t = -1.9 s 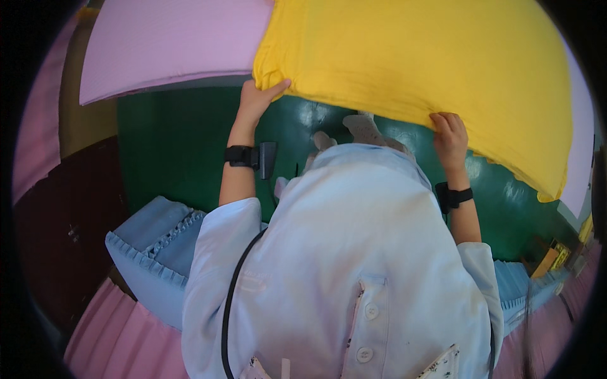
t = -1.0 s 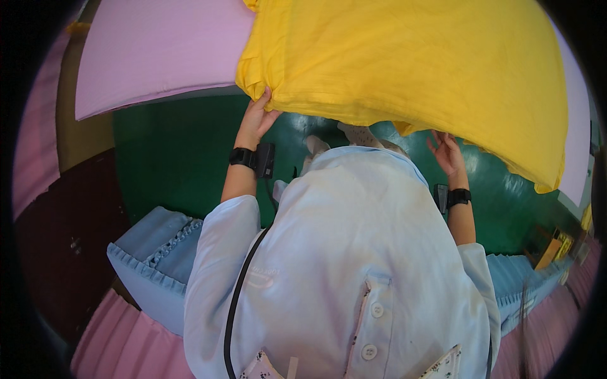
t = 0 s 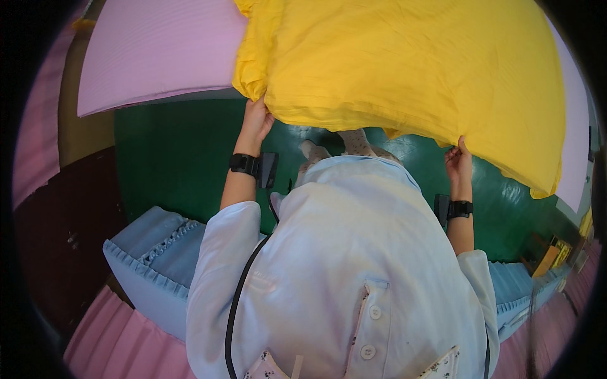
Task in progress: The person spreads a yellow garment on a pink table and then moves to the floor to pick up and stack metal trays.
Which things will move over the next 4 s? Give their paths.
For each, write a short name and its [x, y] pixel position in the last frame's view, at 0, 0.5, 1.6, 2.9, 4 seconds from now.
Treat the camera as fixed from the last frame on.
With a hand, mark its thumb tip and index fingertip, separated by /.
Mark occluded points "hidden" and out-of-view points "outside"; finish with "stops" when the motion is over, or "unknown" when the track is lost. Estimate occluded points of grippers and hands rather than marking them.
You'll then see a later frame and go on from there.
yellow ruffled cloth: [403, 68] [392, 81] [409, 80] [432, 56] [450, 69]
left hand: [267, 89]/[273, 84] [270, 116]/[274, 105] [259, 97]/[251, 89] [321, 67]/[317, 32] [331, 114]/[344, 60]
right hand: [464, 137]/[460, 141] [466, 163]/[457, 162] [457, 168]/[455, 169] [476, 163]/[471, 167] [472, 159]/[485, 146]

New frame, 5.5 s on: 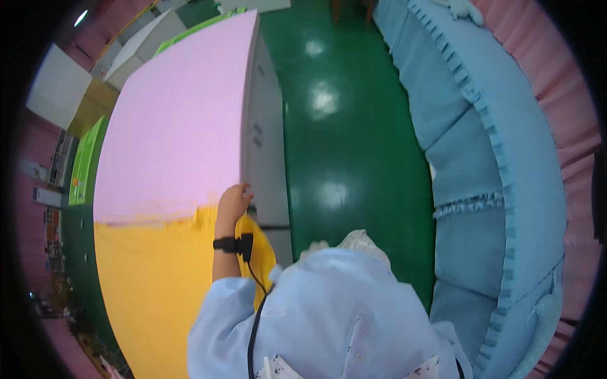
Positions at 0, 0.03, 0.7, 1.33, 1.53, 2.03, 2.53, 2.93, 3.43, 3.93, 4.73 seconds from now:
left hand: [255, 195]/[251, 186] [254, 184]/[251, 176] [280, 49]/[279, 46] [268, 3]/[267, 2] [269, 0]/outside outside outside outside [203, 2]/[192, 3] [186, 2]/[180, 3] [172, 8]/[169, 7]
right hand: [409, 301]/[408, 304] [409, 298]/[407, 302] [408, 87]/[410, 87] [386, 45]/[388, 47] [391, 36]/[393, 39] outside outside outside outside outside outside

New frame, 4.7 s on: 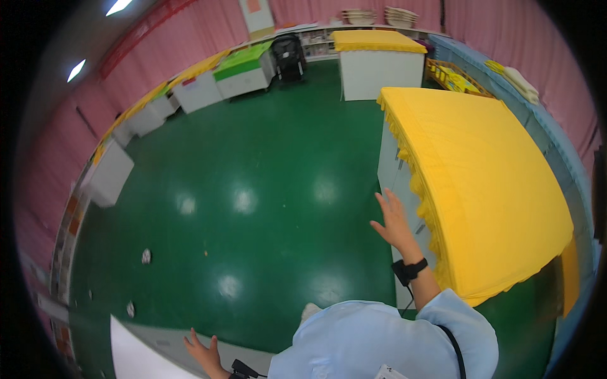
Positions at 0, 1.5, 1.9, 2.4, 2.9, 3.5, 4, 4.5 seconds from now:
left hand: [214, 342]/[191, 330] [224, 108]/[218, 104] [214, 118]/[207, 116] [215, 149]/[204, 155] [229, 126]/[210, 126] [233, 144]/[220, 148] [247, 143]/[237, 149] [266, 149]/[261, 157]
right hand: [375, 223]/[379, 196] [297, 82]/[295, 72] [267, 75]/[262, 69] [240, 92]/[231, 89] [228, 102]/[215, 100] [204, 117]/[193, 116] [202, 143]/[193, 146] [226, 163]/[226, 164]

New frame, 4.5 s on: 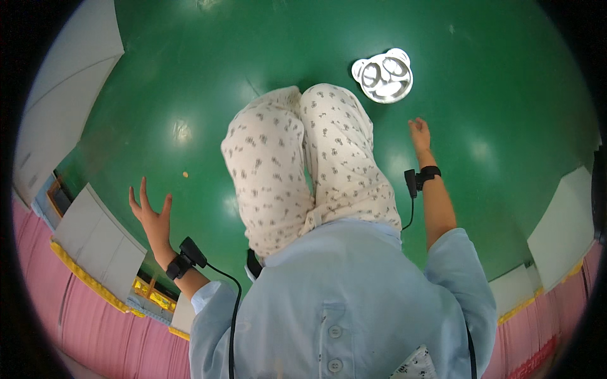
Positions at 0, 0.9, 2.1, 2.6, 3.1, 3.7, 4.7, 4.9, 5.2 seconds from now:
bear-shaped metal tray: [384, 77] [454, 46] hidden hidden hidden hidden hidden hidden hidden
bear-shaped metal tray: outside outside outside outside [461, 14] hidden hidden hidden outside
left hand: [167, 197]/[145, 179] [246, 136]/[226, 61] unknown
right hand: [408, 123]/[414, 122] [448, 87]/[443, 91] unknown

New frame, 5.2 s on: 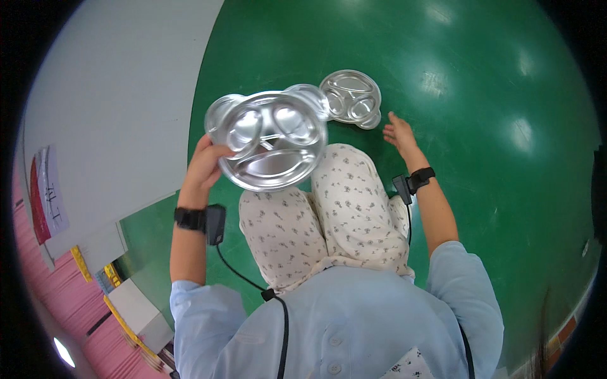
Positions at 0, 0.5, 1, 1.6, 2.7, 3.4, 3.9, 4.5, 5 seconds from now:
bear-shaped metal tray: [271, 139] [184, 161] [255, 137] [501, 327] [541, 247] [573, 148] hidden [567, 70] [540, 46]
bear-shaped metal tray: [271, 137] [186, 164] [267, 116] [499, 314] [559, 257] [563, 140] hidden [543, 52] [515, 27]
bear-shaped metal tray: [350, 98] [357, 86] hidden hidden hidden hidden hidden hidden [553, 56]
left hand: [224, 156]/[224, 136] [159, 182]/[164, 175] [192, 92]/[209, 79] [571, 273]/[543, 273] [584, 206]/[566, 221] unknown
right hand: [389, 115]/[388, 122] [400, 112]/[401, 108] [570, 192]/[562, 169] unknown

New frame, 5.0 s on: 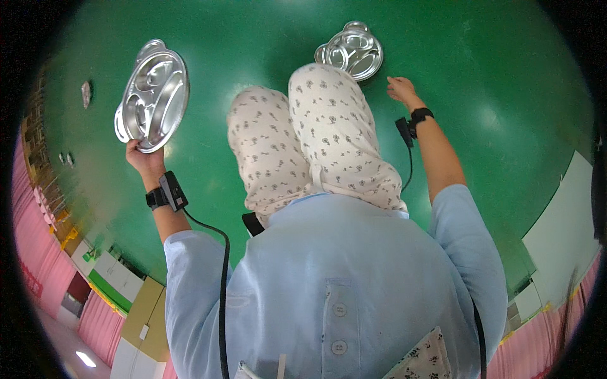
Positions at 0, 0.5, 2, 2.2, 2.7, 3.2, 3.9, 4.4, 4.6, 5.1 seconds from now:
bear-shaped metal tray: [154, 99] [157, 101] [146, 77] [121, 85] [133, 140] [135, 195] [145, 211] [171, 221] [178, 228] [181, 223]
bear-shaped metal tray: [154, 99] [157, 101] [145, 76] [120, 84] [133, 140] [135, 195] [145, 211] [171, 222] [178, 228] [181, 223]
bear-shaped metal tray: [154, 99] [157, 101] [145, 76] [120, 84] [133, 140] [135, 195] [145, 211] [171, 222] [178, 228] [181, 223]
bear-shaped metal tray: [352, 53] [371, 31] [145, 73] [139, 74] [139, 137] [134, 195] [136, 213] [154, 225] [154, 231] [150, 226]
left hand: [135, 139]/[136, 119] [138, 143]/[139, 123] [125, 155]/[141, 120] [98, 181]/[121, 119] [136, 189]/[133, 170] [153, 231]/[148, 219] [160, 246]/[159, 232] [187, 250]/[186, 239] [188, 260]/[193, 249] [187, 258]/[195, 245]
right hand: [386, 77]/[389, 81] [389, 51]/[392, 57] outside [126, 16]/[152, 24] unknown

